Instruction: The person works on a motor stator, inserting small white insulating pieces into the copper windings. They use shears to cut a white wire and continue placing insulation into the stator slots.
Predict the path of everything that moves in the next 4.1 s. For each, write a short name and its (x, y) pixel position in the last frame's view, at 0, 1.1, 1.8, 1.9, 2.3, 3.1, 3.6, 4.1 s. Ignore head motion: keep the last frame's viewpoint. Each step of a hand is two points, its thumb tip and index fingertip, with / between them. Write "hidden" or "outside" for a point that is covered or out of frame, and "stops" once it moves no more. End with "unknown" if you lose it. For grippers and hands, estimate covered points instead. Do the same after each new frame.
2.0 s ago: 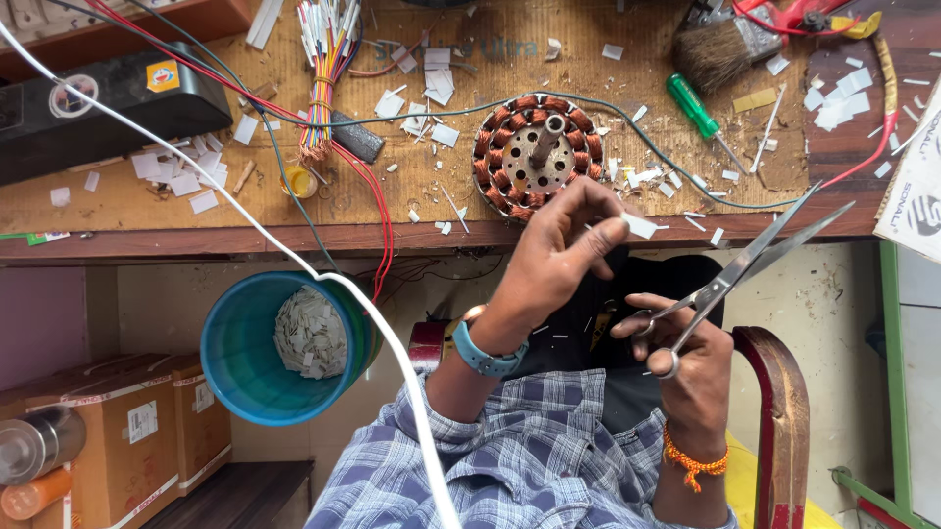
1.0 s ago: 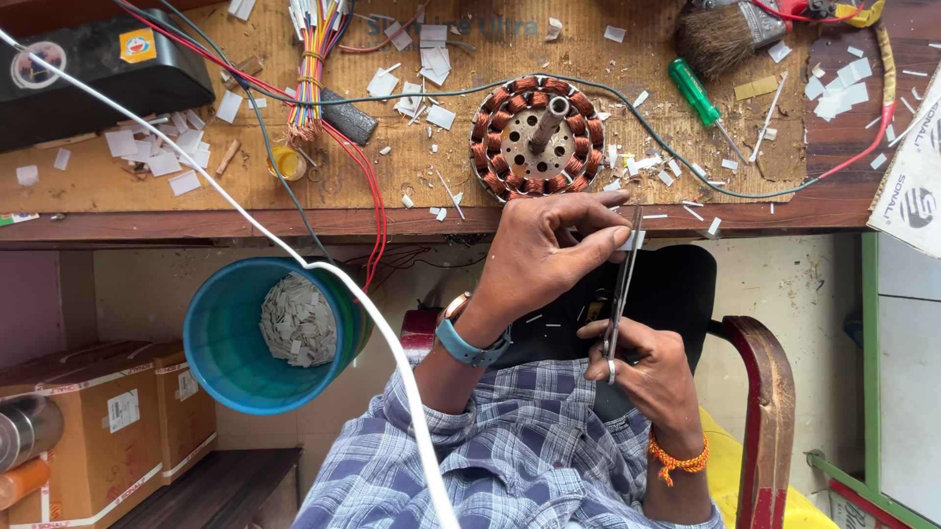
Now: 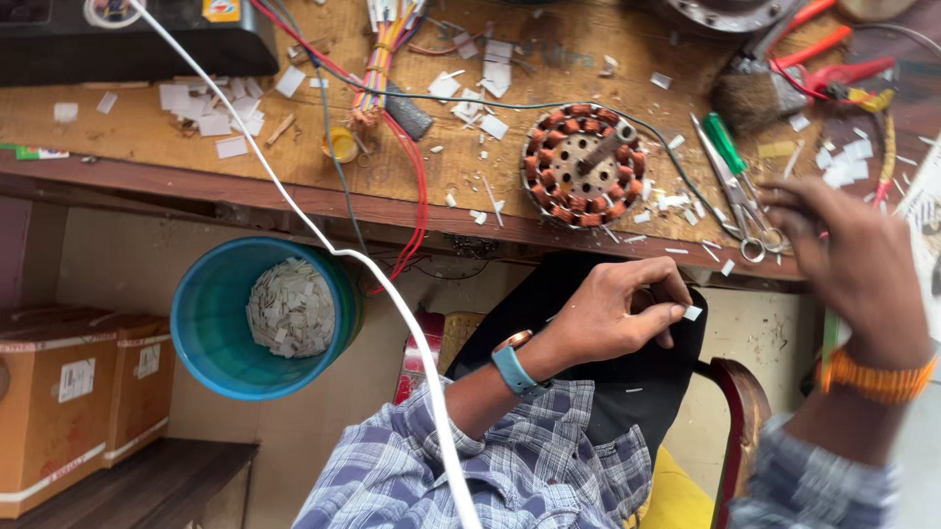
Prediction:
small white insulation piece: (691, 313) (695, 319) (696, 311) (696, 310) (697, 305) (618, 205) (603, 215) (609, 217)
left hand: (677, 311)/(680, 308) (678, 321)/(685, 312) (688, 314)/(696, 294) (685, 309)/(697, 292) (659, 283)/(658, 274) (532, 173)/(542, 173) (574, 224)/(577, 211) (589, 239)/(599, 214)
right hand: (767, 224)/(757, 202) (691, 320)/(711, 323) (696, 307)/(704, 305) (694, 308)/(704, 304) (700, 299)/(700, 303) (626, 204)/(627, 203) (608, 211)/(611, 209) (613, 214)/(613, 212)

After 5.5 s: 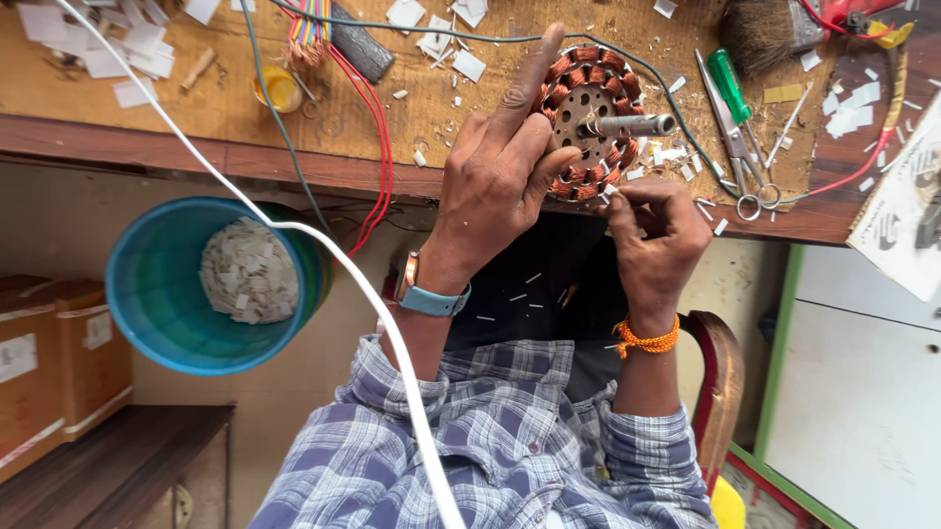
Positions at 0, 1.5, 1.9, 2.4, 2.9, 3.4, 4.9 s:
copper-wound motor stator: (585, 122) (597, 125) (591, 131) (602, 126) (607, 133) (612, 125) (593, 131)
left hand: (580, 151)/(533, 151) (580, 169)/(539, 161) (568, 160)/(525, 160) (540, 148)/(519, 154) (567, 160)/(550, 172) (596, 177)/(568, 172) (607, 219)/(645, 205)
right hand: (615, 194)/(627, 193) (623, 185)/(634, 168) (639, 155)/(649, 146) (615, 197)/(619, 171) (597, 223)/(608, 208) (720, 256)/(708, 251) (632, 238)/(622, 255)

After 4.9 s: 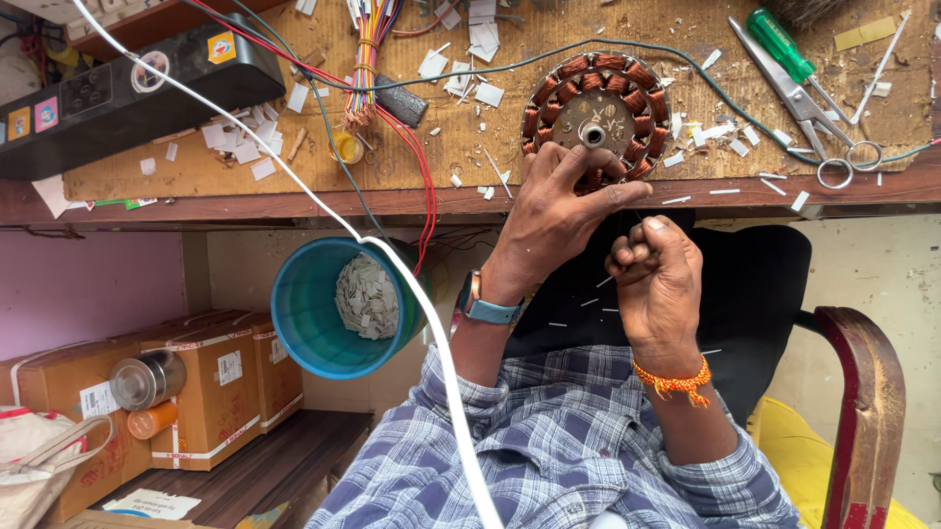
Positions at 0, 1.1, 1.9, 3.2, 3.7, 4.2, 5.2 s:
left hand: (619, 206)/(646, 185) (628, 202)/(625, 197) stops
right hand: (654, 221)/(646, 239) (653, 252)/(652, 236) (650, 256)/(662, 212) (641, 258)/(640, 227) (629, 274)/(630, 247) (634, 276)/(633, 253) (641, 216)/(649, 203)

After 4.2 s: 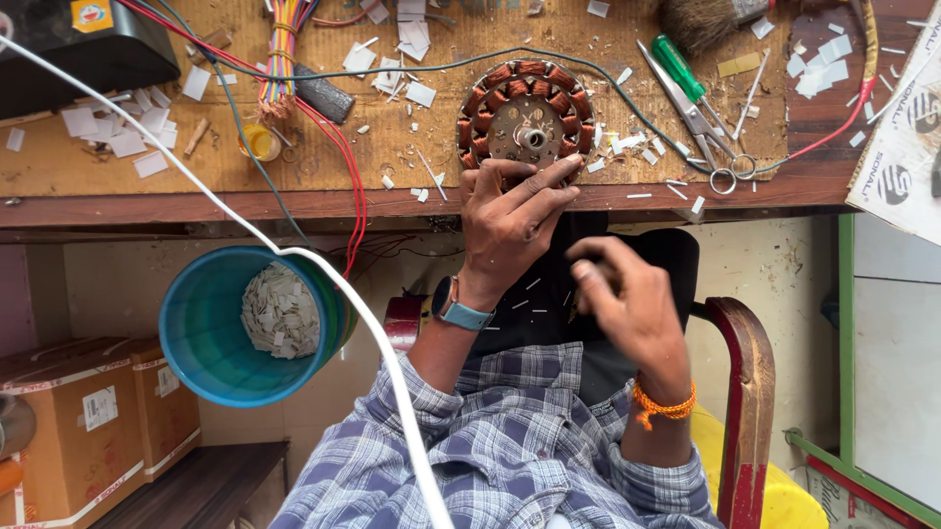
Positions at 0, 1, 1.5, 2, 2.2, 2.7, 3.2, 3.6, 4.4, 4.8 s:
left hand: (566, 199)/(572, 193) (567, 200)/(574, 192) (561, 198)/(570, 190) (551, 207)/(552, 201) (538, 205)/(536, 193) (535, 195)/(531, 182) (438, 205)/(498, 167) (578, 243)/(582, 211) (554, 242)/(559, 230) (557, 220)/(556, 210)
right hand: (578, 268)/(574, 247) (583, 210)/(590, 198) (821, 327)/(786, 313) (550, 128)/(538, 98) (546, 129)/(544, 112) (555, 121)/(557, 118) (645, 211)/(638, 213) (607, 235)/(604, 233) (587, 250)/(591, 240) (598, 243)/(603, 238)

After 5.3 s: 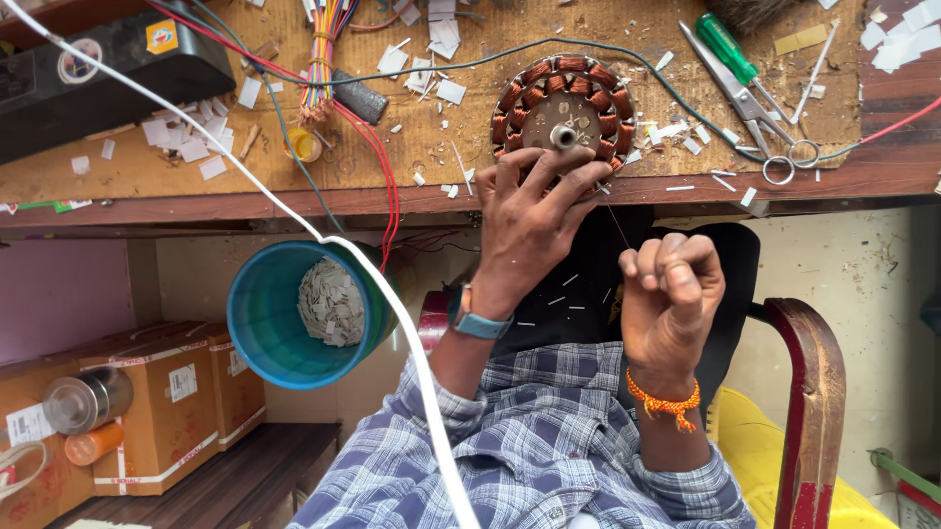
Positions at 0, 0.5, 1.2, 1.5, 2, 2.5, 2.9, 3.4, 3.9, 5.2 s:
left hand: (600, 204)/(603, 166) (604, 199)/(584, 164) (602, 195)/(577, 149) (597, 193)/(588, 156) (599, 195)/(592, 182) (598, 196)/(594, 185) (598, 197)/(593, 185) (600, 197)/(596, 188) (596, 201)/(592, 197) (600, 204)/(601, 193)
right hand: (673, 266)/(675, 271) (646, 262)/(652, 267) (610, 197)/(626, 196) (600, 196)/(615, 192) (614, 192)/(621, 187) (616, 196)/(621, 187) (618, 197)/(618, 190) (628, 191)/(626, 181) (602, 301)/(592, 232) (625, 241)/(638, 200)

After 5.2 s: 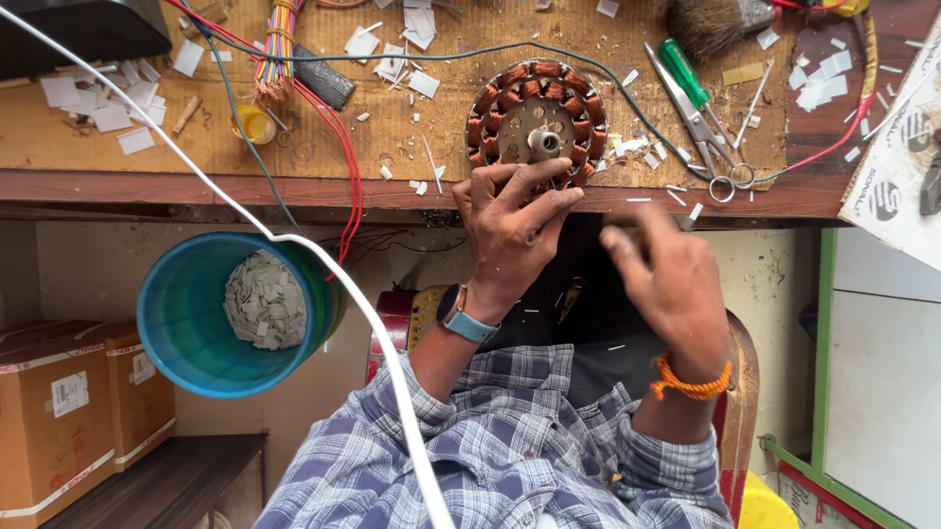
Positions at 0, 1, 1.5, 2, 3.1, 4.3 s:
left hand: (575, 204)/(578, 194) (573, 202)/(577, 193) (575, 204)/(581, 195) (576, 201)/(584, 192) (509, 157)/(498, 139) (586, 258)/(591, 257)
right hand: (597, 241)/(610, 201) (640, 231)/(646, 210) (586, 210)/(591, 210) (611, 211)/(621, 187) (812, 307)/(820, 314) outside

